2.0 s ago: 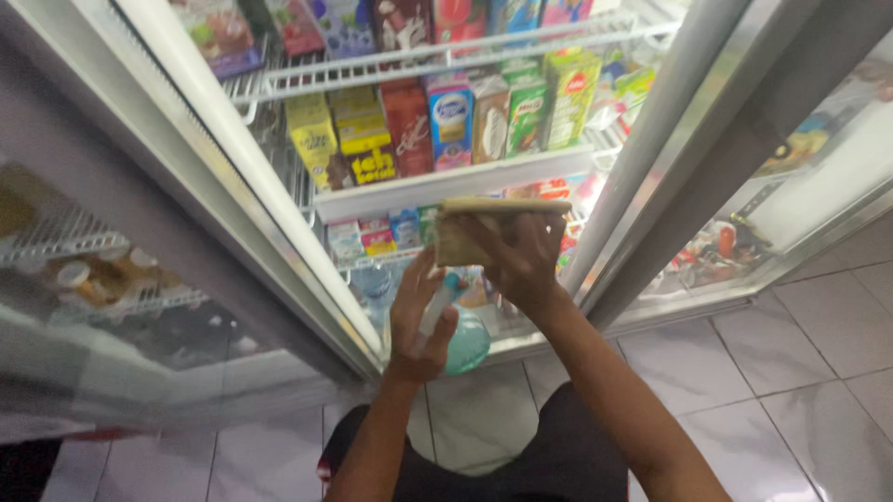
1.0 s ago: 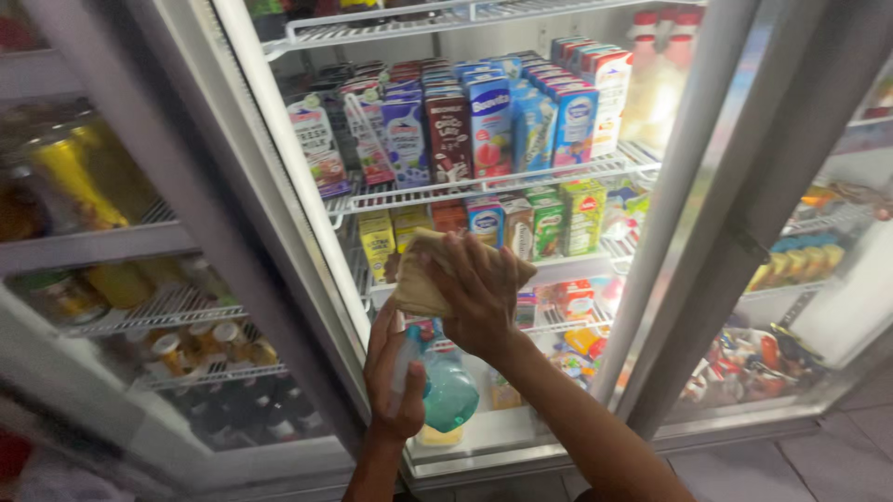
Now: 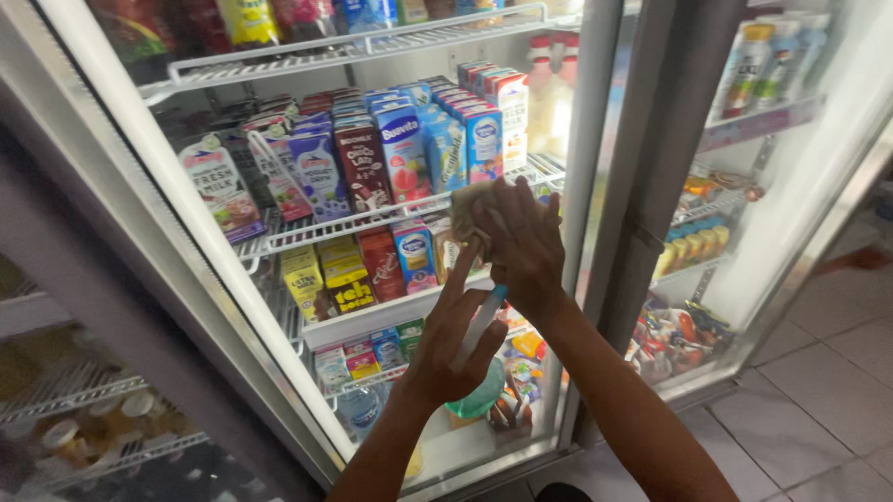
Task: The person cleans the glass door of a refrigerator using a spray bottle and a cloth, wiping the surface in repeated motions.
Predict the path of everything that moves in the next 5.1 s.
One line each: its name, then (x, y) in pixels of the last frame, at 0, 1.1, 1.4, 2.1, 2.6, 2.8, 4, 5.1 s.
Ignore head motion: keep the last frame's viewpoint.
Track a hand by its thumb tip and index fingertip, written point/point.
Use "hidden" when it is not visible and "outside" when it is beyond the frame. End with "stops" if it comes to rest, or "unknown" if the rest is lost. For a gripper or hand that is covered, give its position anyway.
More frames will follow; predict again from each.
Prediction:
beige cleaning cloth: (491, 219) (346, 268) (342, 307) (477, 302) (596, 276) (604, 292) (544, 296) (351, 350)
teal spray bottle: (476, 376) (365, 438) (366, 446) (490, 418) (549, 414) (562, 398) (511, 396) (368, 488)
left hand: (501, 321)/(500, 295) (350, 400)/(357, 381) (349, 411)/(352, 386) (492, 384)/(480, 363) (546, 370)/(541, 354) (557, 345)/(559, 342) (489, 367)/(496, 355) (337, 471)/(348, 446)
right hand: (489, 233)/(476, 204) (356, 297)/(308, 259) (349, 322)/(297, 312) (479, 315)/(461, 305) (594, 286)/(589, 266) (608, 301)/(599, 284) (530, 313)/(537, 280) (363, 360)/(323, 348)

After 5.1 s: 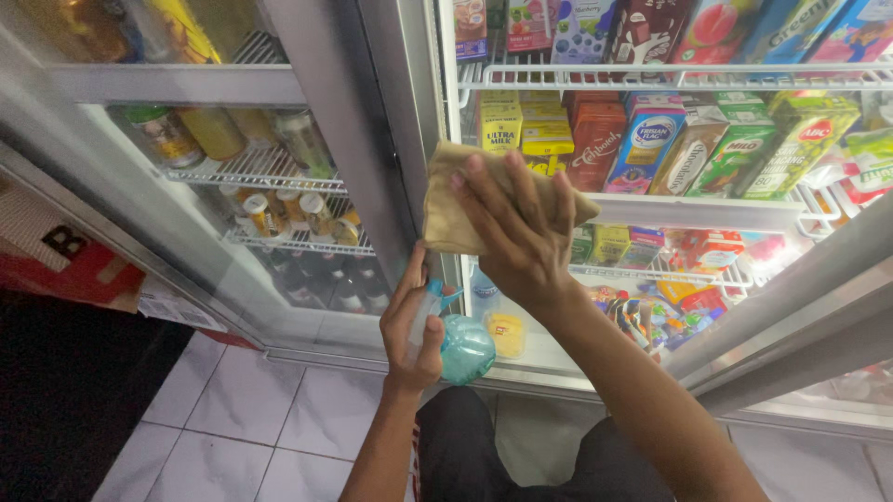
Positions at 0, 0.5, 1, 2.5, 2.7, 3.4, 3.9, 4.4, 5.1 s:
beige cleaning cloth: (491, 198) (520, 224) (469, 240) (752, 281) (631, 263) (569, 259) (613, 288) (780, 314) (833, 343)
teal spray bottle: (455, 342) (453, 346) (445, 341) (627, 387) (578, 381) (531, 382) (600, 403) (717, 428) (727, 436)
left hand: (434, 317)/(449, 290) (432, 310)/(447, 293) (427, 296)/(439, 258) (629, 358)/(626, 331) (562, 366)/(565, 328) (510, 367)/(518, 335) (599, 383)/(593, 350) (740, 404)/(729, 373) (745, 402)/(730, 373)
right hand: (499, 214)/(464, 182) (503, 231)/(495, 200) (450, 263)/(447, 229) (711, 291)/(737, 254) (604, 282)/(606, 240) (553, 277)/(525, 248) (601, 313)/(573, 293) (744, 325)/(750, 310) (808, 358)/(829, 327)

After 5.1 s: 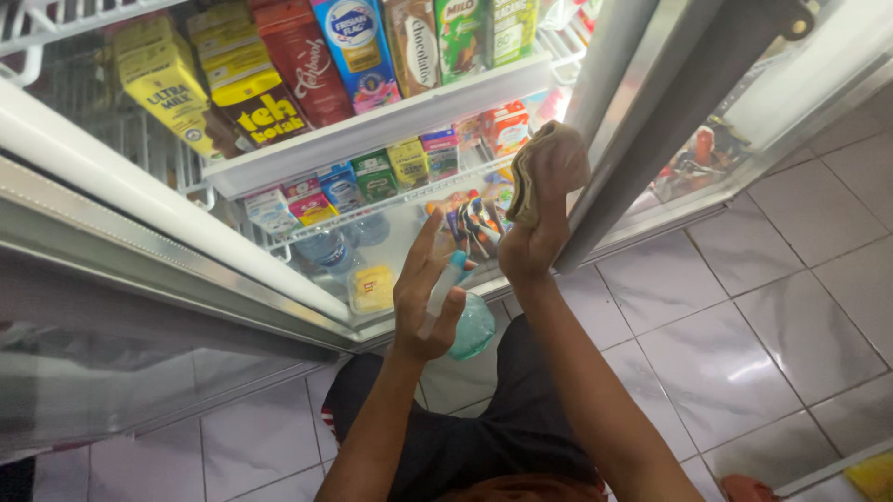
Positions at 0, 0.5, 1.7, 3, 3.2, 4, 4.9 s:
beige cleaning cloth: (544, 170) (323, 241) (360, 263) (534, 206) (461, 239) (335, 292) (552, 211)
teal spray bottle: (465, 319) (311, 362) (378, 359) (486, 308) (419, 335) (326, 391) (502, 322)
left hand: (459, 283)/(464, 248) (266, 380)/(285, 326) (364, 350)/(364, 317) (493, 283)/(491, 259) (413, 314)/(417, 290) (296, 381)/(300, 337) (503, 298)/(501, 279)
right hand: (533, 194)/(534, 156) (325, 267)/(280, 245) (372, 286)/(336, 288) (524, 227)/(527, 190) (458, 264)/(448, 227) (346, 320)/(300, 312) (548, 223)/(536, 207)

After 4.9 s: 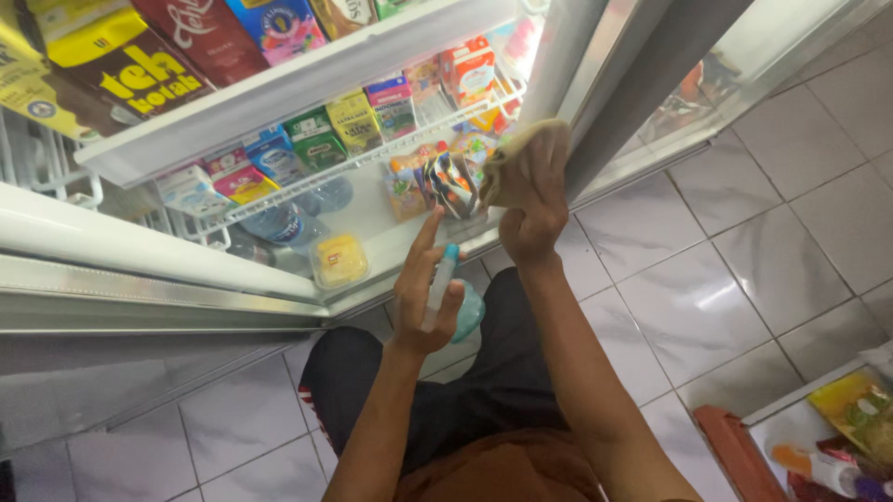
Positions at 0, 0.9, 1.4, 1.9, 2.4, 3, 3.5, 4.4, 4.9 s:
beige cleaning cloth: (523, 163) (406, 235) (281, 296) (266, 295) (415, 244) (498, 238) (420, 253) (330, 301) (452, 250)
teal spray bottle: (458, 304) (368, 342) (261, 394) (283, 395) (410, 354) (436, 343) (366, 374) (331, 405) (405, 376)
left hand: (459, 278)/(459, 250) (347, 341)/(337, 272) (214, 419)/(239, 366) (237, 408)/(262, 355) (384, 333)/(387, 280) (424, 314)/(434, 292) (344, 353)/(345, 302) (295, 376)/(298, 339) (384, 332)/(398, 307)
right hand: (518, 178)/(504, 159) (412, 263)/(389, 230) (295, 313)/(256, 313) (280, 335)/(245, 331) (423, 274)/(397, 271) (503, 247)/(497, 224) (416, 277)/(415, 244) (337, 335)/(303, 332) (461, 271)/(429, 266)

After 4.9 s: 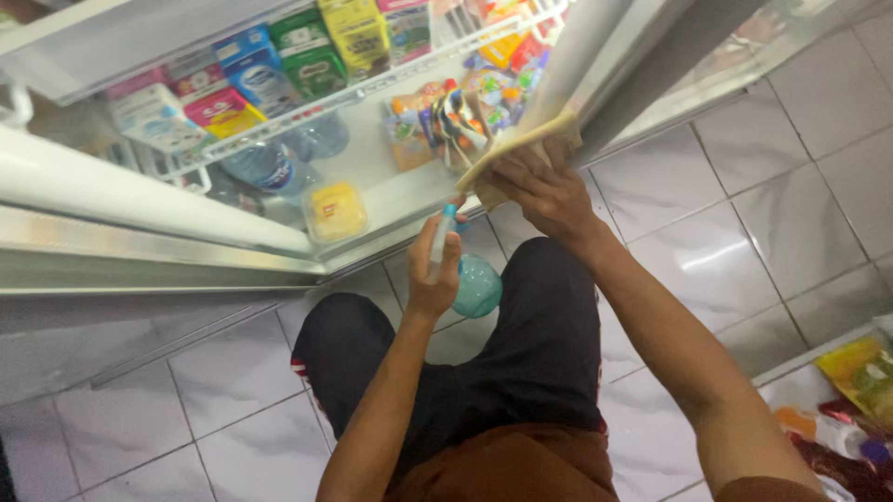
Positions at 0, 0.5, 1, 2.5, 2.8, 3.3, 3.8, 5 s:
beige cleaning cloth: (519, 158) (483, 189) (362, 249) (707, 374) (841, 368) outside hidden hidden
teal spray bottle: (469, 279) (440, 287) (383, 313) (637, 464) (754, 454) hidden hidden hidden
left hand: (455, 230)/(463, 210) (403, 254)/(417, 234) (336, 301)/(351, 294) (655, 371)/(671, 367) (816, 395)/(782, 360) unknown
right hand: (523, 183)/(492, 173) (474, 210)/(472, 183) (379, 268)/(342, 256) (706, 387)/(713, 354) (836, 364)/(849, 337) outside unknown

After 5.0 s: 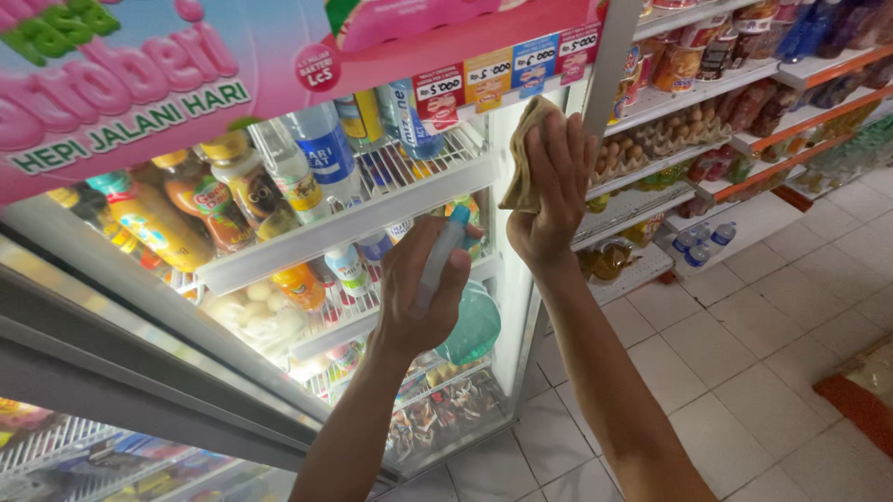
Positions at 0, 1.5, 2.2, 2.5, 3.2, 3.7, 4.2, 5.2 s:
beige cleaning cloth: (533, 156) outside (266, 216) (373, 196) (440, 189) (176, 244) (88, 385) (185, 319)
teal spray bottle: (462, 307) outside (204, 458) (324, 383) (399, 356) (180, 466) outside (177, 487)
left hand: (467, 247)/(471, 233) outside (191, 414)/(234, 354) (330, 332)/(342, 297) (412, 310)/(418, 276) (142, 439)/(167, 376) outside/(67, 474) (180, 456)/(185, 406)
right hand: (518, 165)/(532, 130) outside (249, 221)/(232, 180) (358, 211)/(356, 172) (416, 230)/(431, 166) (165, 275)/(111, 208) (72, 403)/outside (178, 338)/(135, 319)

